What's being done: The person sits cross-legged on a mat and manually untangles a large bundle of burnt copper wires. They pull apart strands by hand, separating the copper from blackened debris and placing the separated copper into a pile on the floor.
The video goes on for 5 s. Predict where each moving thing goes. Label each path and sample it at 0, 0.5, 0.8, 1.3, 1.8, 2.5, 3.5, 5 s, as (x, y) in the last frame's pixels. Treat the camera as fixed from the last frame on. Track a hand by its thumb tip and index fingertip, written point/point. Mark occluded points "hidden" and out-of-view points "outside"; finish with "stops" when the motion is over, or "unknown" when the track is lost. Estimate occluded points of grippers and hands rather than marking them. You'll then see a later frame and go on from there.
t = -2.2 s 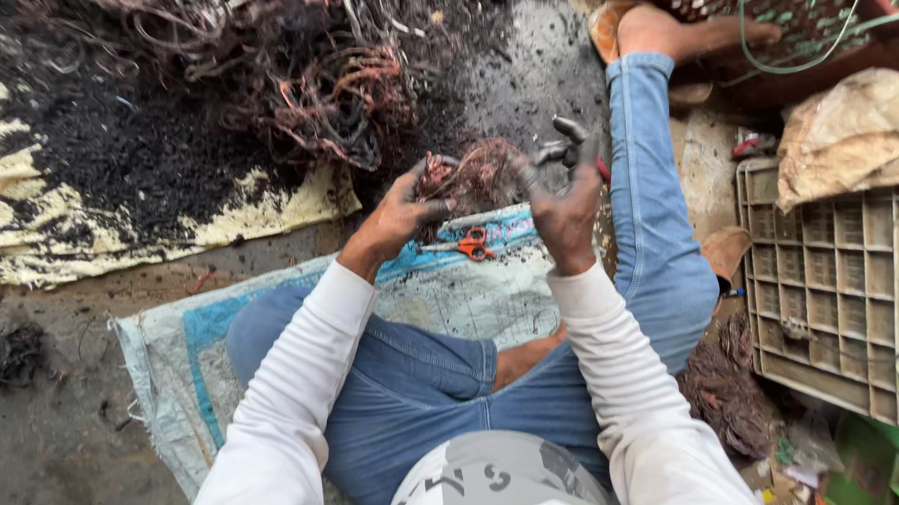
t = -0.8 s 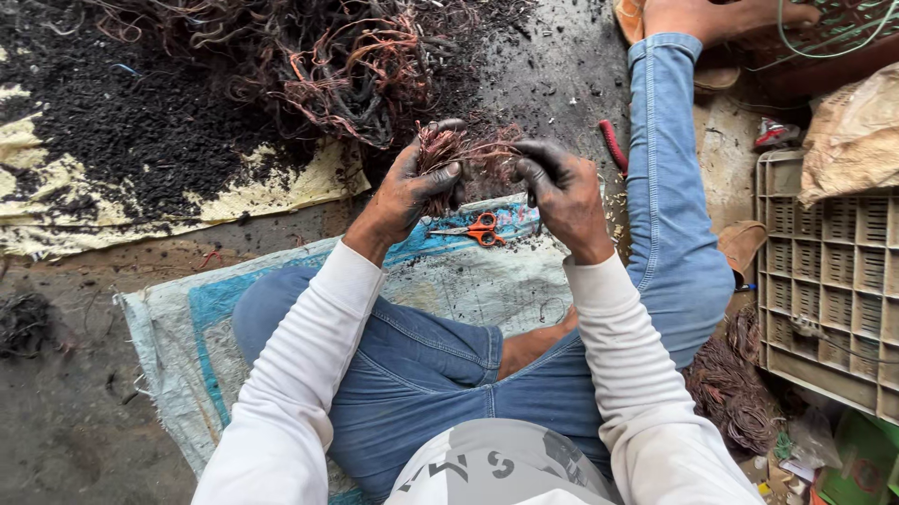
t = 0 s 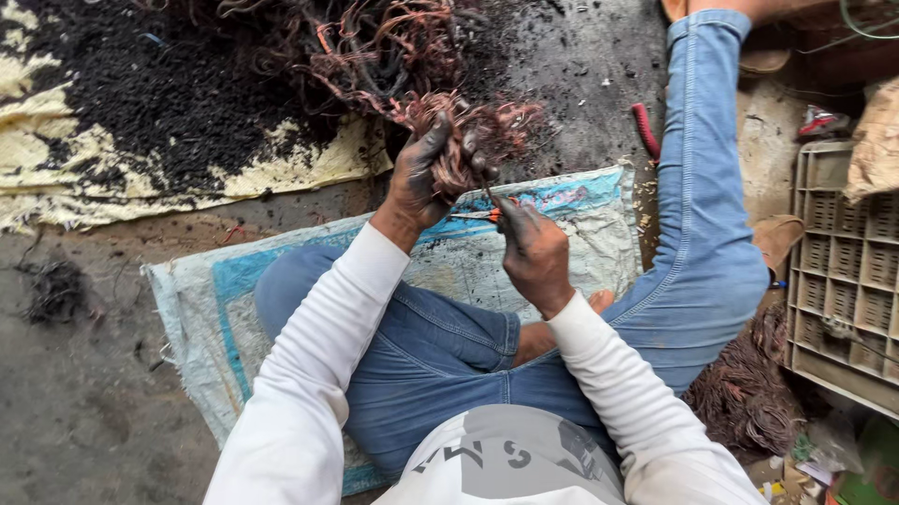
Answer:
tangled bundle of copper wire: (458, 137) (451, 124) (452, 125) (453, 126) (452, 125) (498, 150) (471, 128) (501, 138)
left hand: (434, 114)/(454, 118) (450, 118)/(460, 112) (446, 116)/(461, 119) (438, 114)/(457, 114) (434, 113)/(448, 109) (524, 197)/(512, 131) (486, 148)/(483, 124) (525, 165)/(515, 127)
right hand: (505, 224)/(500, 198) (515, 207)/(513, 196) (517, 183)/(514, 177) (524, 173)/(525, 164) (521, 202)/(526, 161) (505, 166)/(518, 147) (525, 154)/(523, 143) (542, 146)/(544, 137)

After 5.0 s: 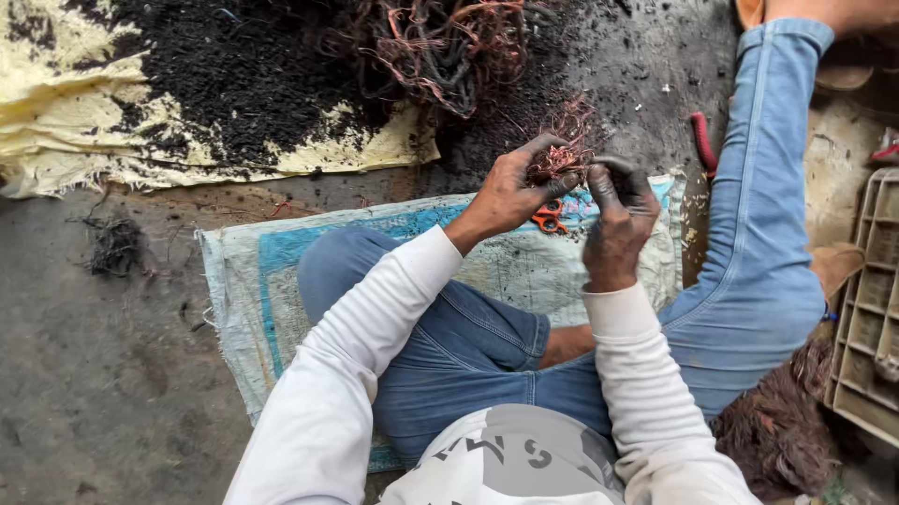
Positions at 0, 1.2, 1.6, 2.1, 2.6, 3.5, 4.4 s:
tangled bundle of copper wire: (559, 157) (581, 157) (586, 157) (570, 167) (535, 141) (520, 158) (541, 151)
left hand: (579, 186)/(573, 149) (591, 191)/(590, 139) (596, 193)/(598, 138) (577, 195)/(580, 144) (546, 179)/(543, 140) (542, 191)/(532, 150) (564, 198)/(575, 167)
right hand: (599, 169)/(602, 161) (606, 192)/(608, 184) (606, 194)/(609, 179) (601, 182)/(597, 172) (532, 210)/(542, 179) (551, 200)/(551, 194) (546, 178)/(556, 162)

